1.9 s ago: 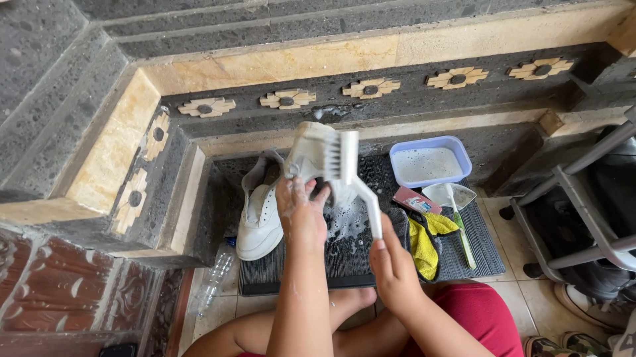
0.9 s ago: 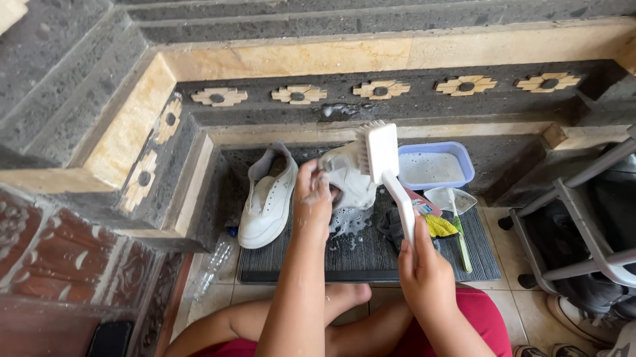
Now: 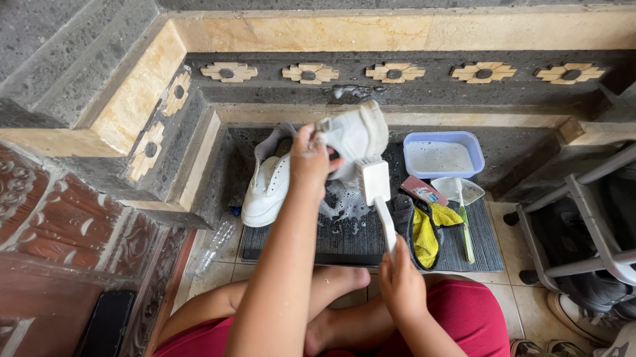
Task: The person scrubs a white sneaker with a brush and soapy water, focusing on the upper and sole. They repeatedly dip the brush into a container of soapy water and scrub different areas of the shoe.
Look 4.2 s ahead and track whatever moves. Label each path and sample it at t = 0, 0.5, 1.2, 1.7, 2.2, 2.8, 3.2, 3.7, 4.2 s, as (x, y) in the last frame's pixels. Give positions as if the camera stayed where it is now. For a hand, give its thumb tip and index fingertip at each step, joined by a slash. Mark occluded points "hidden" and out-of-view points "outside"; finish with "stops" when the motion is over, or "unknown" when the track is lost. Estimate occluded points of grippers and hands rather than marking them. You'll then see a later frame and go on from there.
white sneaker: (350, 142) (355, 173) (357, 186) (387, 190) (387, 190) (387, 190) (383, 199) (364, 201) (358, 193)
white long-handled scrub brush: (381, 205) (434, 181) (373, 224) (373, 229) (385, 249) (406, 214) (398, 165) (375, 164) (341, 206)
left hand: (319, 136)/(323, 128) (334, 122)/(337, 126) (304, 111)/(322, 132) (284, 149)/(311, 160) (314, 186)/(334, 191) (332, 222)/(318, 205) (339, 218)/(338, 202) (349, 229)/(349, 194) (349, 219)/(342, 208)
right hand: (385, 260)/(399, 236) (437, 243)/(442, 220) (379, 278)/(391, 249) (383, 277)/(389, 252) (393, 302)/(394, 277) (417, 243)/(419, 222) (413, 198)/(407, 177) (394, 184)/(388, 165) (368, 236)/(348, 207)

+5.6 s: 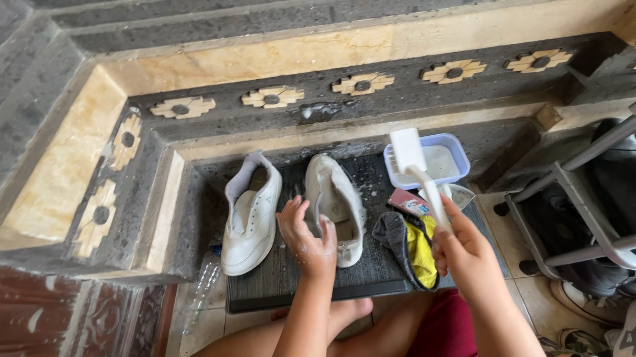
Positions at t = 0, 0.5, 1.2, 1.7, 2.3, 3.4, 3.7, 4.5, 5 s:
white sneaker: (335, 208) (335, 208) (335, 208) (335, 208) (320, 201) (317, 170) (318, 165) (329, 172) (332, 170)
white long-handled scrub brush: (421, 178) (464, 179) (442, 175) (367, 172) (363, 217) (358, 209) (353, 186) (373, 182) (378, 175)
left hand: (320, 217)/(308, 204) (425, 202)/(409, 183) (426, 212)/(417, 186) (373, 242)/(333, 230) (325, 235)/(297, 227) (323, 199)/(288, 180) (325, 189)/(286, 163) (329, 198)/(301, 165) (333, 200)/(299, 165)
right hand: (438, 233)/(438, 195) (462, 231)/(472, 197) (449, 211)/(452, 191) (388, 206)/(373, 194) (379, 267)/(384, 241) (385, 284)/(389, 240) (389, 260)/(389, 212) (416, 244)/(403, 196) (418, 245)/(408, 199)

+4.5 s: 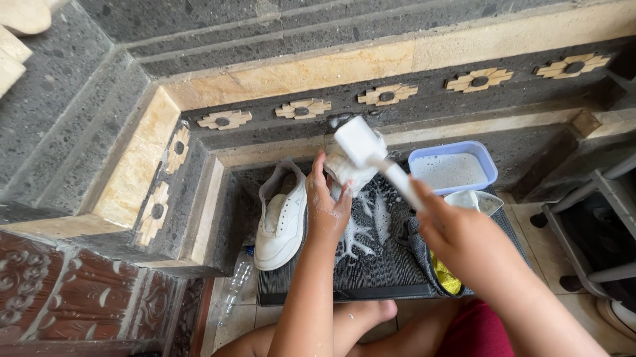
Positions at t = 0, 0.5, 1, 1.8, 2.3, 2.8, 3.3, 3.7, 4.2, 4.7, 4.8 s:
white sneaker: (350, 164) (353, 162) (333, 163) (352, 145) (369, 138) (358, 121) (348, 133) stops
white long-handled scrub brush: (386, 168) (392, 162) (448, 159) (452, 176) (437, 179) (469, 181) (456, 193) (433, 188) (442, 187) (455, 181) (452, 179)
left hand: (347, 184)/(323, 155) (351, 187)/(322, 155) (307, 175)/(302, 152) (345, 132)/(351, 114) (362, 132)/(370, 105) (358, 129)/(356, 94) (414, 197)/(400, 180) (420, 212)/(407, 194) (423, 216)/(406, 194) (380, 207)/(370, 191) (362, 204)/(345, 192)
right hand: (424, 223)/(414, 181) (428, 227)/(420, 185) (480, 223)/(478, 189) (484, 234)/(478, 206) (470, 232)/(464, 206) (495, 236)/(491, 207) (475, 252)/(471, 216) (441, 223)/(444, 201) (453, 229)/(453, 218) (463, 227)/(446, 211) (460, 226)/(444, 212)

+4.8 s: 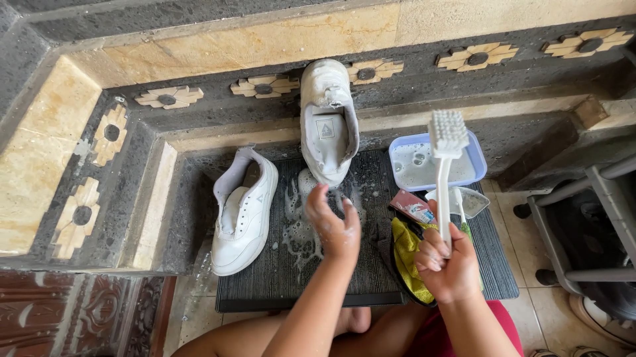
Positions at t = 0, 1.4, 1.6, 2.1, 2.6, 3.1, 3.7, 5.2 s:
white sneaker: (329, 122) (329, 130) (329, 126) (331, 115) (314, 124) stops
white long-handled scrub brush: (443, 171) (378, 168) (380, 183) (383, 194) (386, 199) (365, 203) (373, 210) (321, 152)
left hand: (344, 196)/(324, 184) (354, 186)/(313, 172) (355, 183)/(314, 169) (352, 178)/(314, 158) (349, 187)/(316, 164) (349, 193)/(319, 169) (344, 196)/(319, 171) (352, 200)/(323, 175)
right hand: (448, 223)/(432, 207) (391, 227)/(400, 196) (393, 239)/(402, 209) (393, 247)/(402, 219) (416, 257)/(413, 233) (406, 239)/(391, 222) (420, 238)/(404, 220) (359, 212)/(347, 186)

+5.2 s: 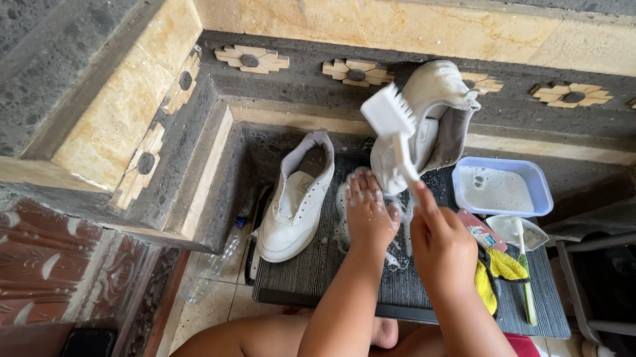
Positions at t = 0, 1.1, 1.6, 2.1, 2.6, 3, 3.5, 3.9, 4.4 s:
white long-handled scrub brush: (399, 146) (392, 195) (414, 207) (404, 219) (412, 218) (420, 211) (410, 203) (416, 203) (421, 205)
left hand: (392, 202)/(367, 172) (394, 207)/(375, 184) (352, 161)/(356, 159) (331, 160)/(336, 154) (363, 206)/(361, 206) (389, 213)/(370, 226) (389, 223)/(380, 227) (325, 219)/(325, 198) (300, 194)/(312, 191)
right hand: (424, 213)/(424, 185) (418, 250)/(417, 225) (435, 264)/(438, 239) (428, 278)/(425, 251) (435, 276)/(432, 250) (438, 266)/(435, 240) (430, 255)/(424, 230) (433, 256)/(430, 230) (437, 257)/(433, 230)

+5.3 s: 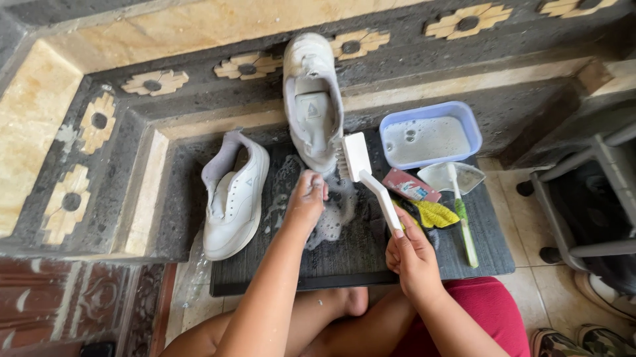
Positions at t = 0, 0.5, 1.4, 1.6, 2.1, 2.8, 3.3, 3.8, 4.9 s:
white sneaker: (313, 101) (313, 101) (334, 117) (328, 114) (337, 162) (334, 155) (321, 158) (310, 145) (307, 145)
white long-handled scrub brush: (371, 182) (438, 161) (429, 142) (437, 143) (384, 163) (374, 139) (352, 145) (367, 206) (322, 143)
left hand: (322, 182)/(327, 187) (402, 168)/(397, 169) (369, 166)/(313, 159) (364, 154)/(318, 155) (330, 190)/(337, 189) (323, 169)/(361, 162) (314, 168)/(356, 157) (322, 165)/(359, 160) (292, 195)/(323, 188)
right hand: (397, 230)/(393, 206) (446, 208)/(449, 177) (454, 206)/(437, 185) (457, 212)/(436, 184) (407, 240)/(402, 203) (381, 213)/(390, 160) (376, 218)/(373, 166) (384, 277)/(381, 229) (353, 217)/(337, 168)

